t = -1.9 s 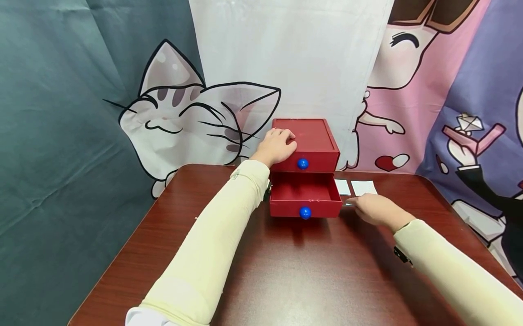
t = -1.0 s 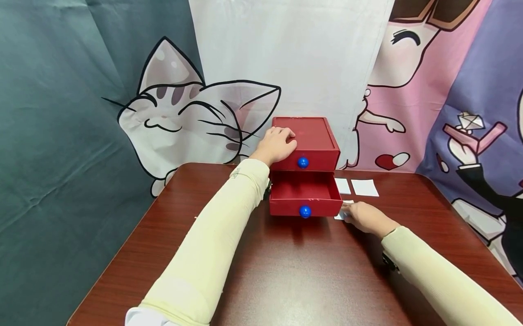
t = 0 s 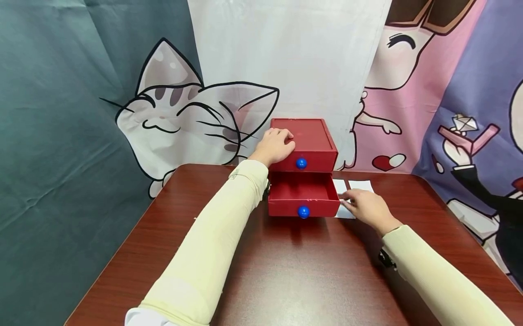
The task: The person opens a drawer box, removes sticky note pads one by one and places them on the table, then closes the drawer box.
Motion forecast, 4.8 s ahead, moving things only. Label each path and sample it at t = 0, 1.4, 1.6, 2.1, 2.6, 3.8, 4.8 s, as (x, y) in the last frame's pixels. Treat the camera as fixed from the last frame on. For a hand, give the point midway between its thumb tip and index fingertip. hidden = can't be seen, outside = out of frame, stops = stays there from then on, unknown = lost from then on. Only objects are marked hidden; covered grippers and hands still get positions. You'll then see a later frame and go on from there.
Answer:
red drawer with blue knob: (303, 203) (300, 199) (300, 199) (301, 191) (300, 181) stops
right hand: (342, 201) (300, 214) (300, 213) (300, 204) (298, 191) (298, 192) (297, 206)

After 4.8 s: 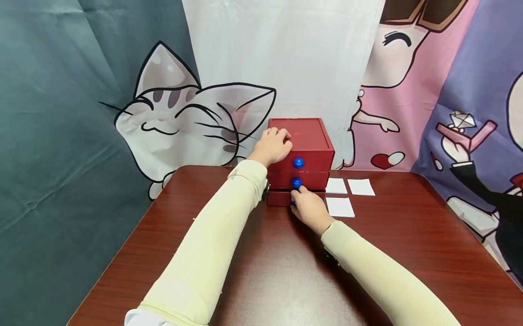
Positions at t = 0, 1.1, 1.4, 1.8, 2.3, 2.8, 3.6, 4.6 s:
red drawer with blue knob: (290, 197) (294, 206) (294, 206) (294, 207) (297, 214) stops
right hand: (295, 205) (296, 220) (294, 219) (293, 216) (295, 226) (287, 217) (284, 208) (295, 203)

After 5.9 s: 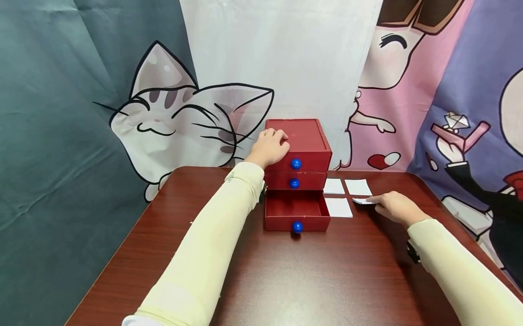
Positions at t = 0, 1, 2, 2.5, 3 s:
red drawer with blue knob: (297, 217) (297, 217) (294, 218) (294, 208) (294, 198)
right hand: (374, 206) (367, 211) (295, 233) (295, 220) (292, 207)

